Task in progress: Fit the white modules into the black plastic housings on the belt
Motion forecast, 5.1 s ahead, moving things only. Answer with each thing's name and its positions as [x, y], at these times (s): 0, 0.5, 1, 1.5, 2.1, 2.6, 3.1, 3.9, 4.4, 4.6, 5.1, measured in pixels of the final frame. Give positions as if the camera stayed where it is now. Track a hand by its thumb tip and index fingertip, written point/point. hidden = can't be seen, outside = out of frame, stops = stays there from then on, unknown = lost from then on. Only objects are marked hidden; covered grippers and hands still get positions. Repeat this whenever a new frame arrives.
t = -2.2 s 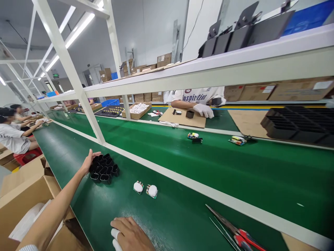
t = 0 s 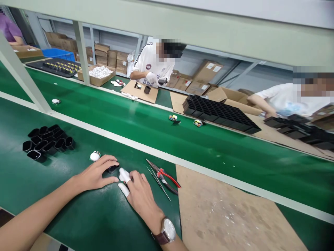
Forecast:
black plastic housing: [111, 169] [111, 172] [112, 170] [117, 174] [117, 176] [117, 176] [118, 179] [120, 185] stops
white module: [123, 176] [121, 178] [122, 177] [125, 179] [123, 179] [124, 178] [123, 179] [119, 183] stops
white module: [56, 101] [56, 101] [56, 101] [56, 101] [56, 101] [56, 101] [56, 101] [56, 101] [117, 126] [117, 148] [109, 154]
left hand: [116, 178]/[120, 164] [115, 180]/[121, 163] [113, 181]/[120, 159] [117, 179]/[123, 162] [117, 180]/[125, 163] [118, 182]/[124, 163] [118, 184]/[125, 167] [114, 138]/[116, 126] [117, 128]/[116, 125] [116, 148]/[118, 141] [122, 191]/[127, 177]
right hand: [127, 184]/[123, 175] [126, 185]/[122, 172] [127, 182]/[125, 168] [131, 186]/[130, 174] [130, 186]/[127, 172] [130, 186]/[128, 171] [128, 188]/[126, 178] [121, 192]/[121, 184] [124, 191]/[122, 184] [125, 190]/[123, 184] [129, 192]/[125, 183]

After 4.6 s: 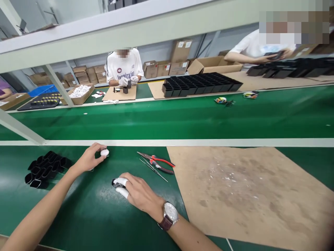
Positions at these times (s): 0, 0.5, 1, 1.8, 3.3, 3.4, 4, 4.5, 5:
black plastic housing: [115, 183] [118, 184] [123, 185] [124, 187] [128, 189] [129, 188] [126, 188] [120, 178] [118, 176]
white module: [116, 183] [121, 183] [125, 184] [127, 185] [130, 186] [131, 186] [126, 186] hidden hidden
white module: [104, 153] [101, 160] stops
metal tweezers: [154, 170] [154, 170] [136, 173] [126, 177] [129, 178] [132, 172] [130, 169] [145, 169] hidden
left hand: [105, 153]/[106, 147] [116, 189]/[117, 175] [114, 185]/[117, 171] [120, 195]/[116, 168] [116, 190]/[120, 178] [116, 190]/[120, 181] [113, 187]/[118, 186] [110, 173]/[112, 175] [111, 171]/[113, 173]
right hand: [119, 188]/[117, 183] [121, 188]/[117, 181] [145, 175]/[136, 168] [133, 182]/[130, 189] [136, 179]/[131, 182] [139, 174]/[133, 174] [137, 176]/[124, 171] [136, 174]/[129, 167] [127, 179]/[125, 167]

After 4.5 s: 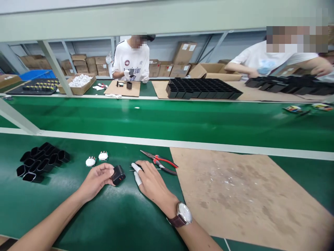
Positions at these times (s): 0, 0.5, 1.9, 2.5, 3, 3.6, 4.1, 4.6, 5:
black plastic housing: [118, 175] [116, 173] [97, 129] [109, 129] [109, 129] [109, 129] [128, 131] [130, 120] [148, 122]
white module: hidden hidden [96, 127] [109, 127] [109, 127] [109, 127] [128, 129] [131, 118] [149, 120]
white module: [103, 156] [103, 156] [103, 156] [101, 157] [123, 171] [126, 172] [123, 175] [124, 171] [126, 173]
left hand: [115, 171]/[115, 173] [116, 169]/[117, 171] [95, 129]/[91, 121] [69, 159]/[64, 163] unknown
right hand: [140, 173]/[133, 165] [132, 178]/[130, 165] [128, 184]/[122, 171] [103, 168]/[102, 161] [125, 183]/[126, 176] [130, 180]/[125, 171] [124, 186]/[125, 175] [123, 183]/[127, 174] [129, 180]/[124, 170]

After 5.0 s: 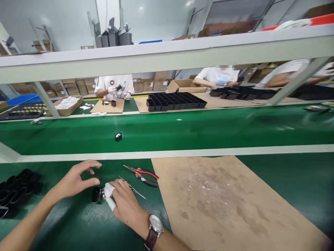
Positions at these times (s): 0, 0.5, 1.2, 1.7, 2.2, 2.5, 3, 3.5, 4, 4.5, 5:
black plastic housing: [97, 195] [96, 194] [96, 197] [98, 200] [95, 202] [100, 201] [96, 199] [95, 200] [94, 199] [95, 197] [88, 152]
white module: [107, 191] [97, 192] [92, 197] [89, 197] [90, 197] [93, 196] [90, 197] [91, 197] [90, 197] [93, 193] [98, 169]
metal tweezers: [133, 188] [133, 188] [133, 188] [133, 188] [133, 188] [122, 182] [111, 195] [112, 197] [122, 184] [118, 181] [123, 183]
left hand: [98, 178]/[100, 164] [96, 201]/[97, 179] [95, 201]/[98, 181] [99, 208]/[99, 183] [96, 207]/[100, 195] [96, 207]/[102, 204] [99, 206]/[99, 190] [100, 207]/[101, 192] [100, 207]/[101, 197] [96, 195]/[96, 194] [91, 151]/[88, 151]
right hand: [111, 198]/[105, 188] [108, 196]/[102, 186] [108, 203]/[100, 188] [104, 207]/[99, 192] [104, 204]/[98, 200] [117, 189]/[115, 180] [114, 198]/[109, 200] [115, 200]/[113, 209] [123, 184]/[119, 183] [116, 194]/[110, 190] [115, 200]/[110, 198]

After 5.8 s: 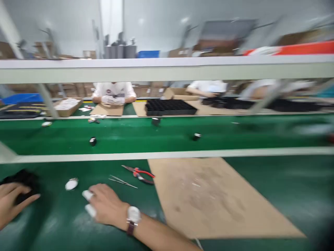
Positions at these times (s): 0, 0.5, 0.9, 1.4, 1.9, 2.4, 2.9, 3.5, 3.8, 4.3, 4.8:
black plastic housing: hidden hidden hidden [91, 192] [91, 191] [92, 190] [93, 189] [90, 191] [97, 196] [95, 194] [92, 195]
white module: [72, 184] [85, 187] [96, 189] [103, 193] [101, 198] [105, 191] [106, 191] [104, 191] [104, 191] [105, 191] [100, 195]

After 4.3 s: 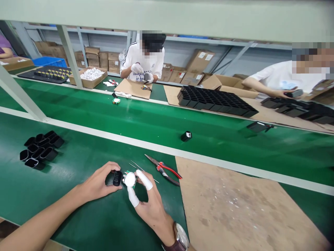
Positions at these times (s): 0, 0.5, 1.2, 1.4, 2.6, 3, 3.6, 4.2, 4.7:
black plastic housing: [117, 178] [114, 179] [115, 182] [115, 182] [119, 181] [119, 183] [119, 185] [123, 184] [115, 183]
white module: [129, 179] [123, 182] [121, 181] [121, 181] [122, 180] [122, 181] [123, 183] [125, 182] [121, 181]
metal tweezers: [145, 172] [145, 172] [145, 172] [145, 172] [131, 178] [133, 181] [132, 182] [140, 172] [135, 167]
left hand: [121, 186]/[120, 172] [120, 184]/[123, 173] [122, 188]/[124, 176] [122, 188]/[124, 177] [124, 192]/[125, 174] [120, 189]/[130, 172] [119, 190]/[130, 177] [120, 188]/[128, 180] [120, 187]/[121, 178]
right hand: [134, 186]/[137, 170] [129, 189]/[129, 173] [126, 192]/[125, 181] [122, 192]/[123, 187] [139, 185]/[133, 186] [141, 187]/[136, 191] [140, 185]/[137, 193] [147, 174]/[141, 171] [128, 190]/[121, 180]

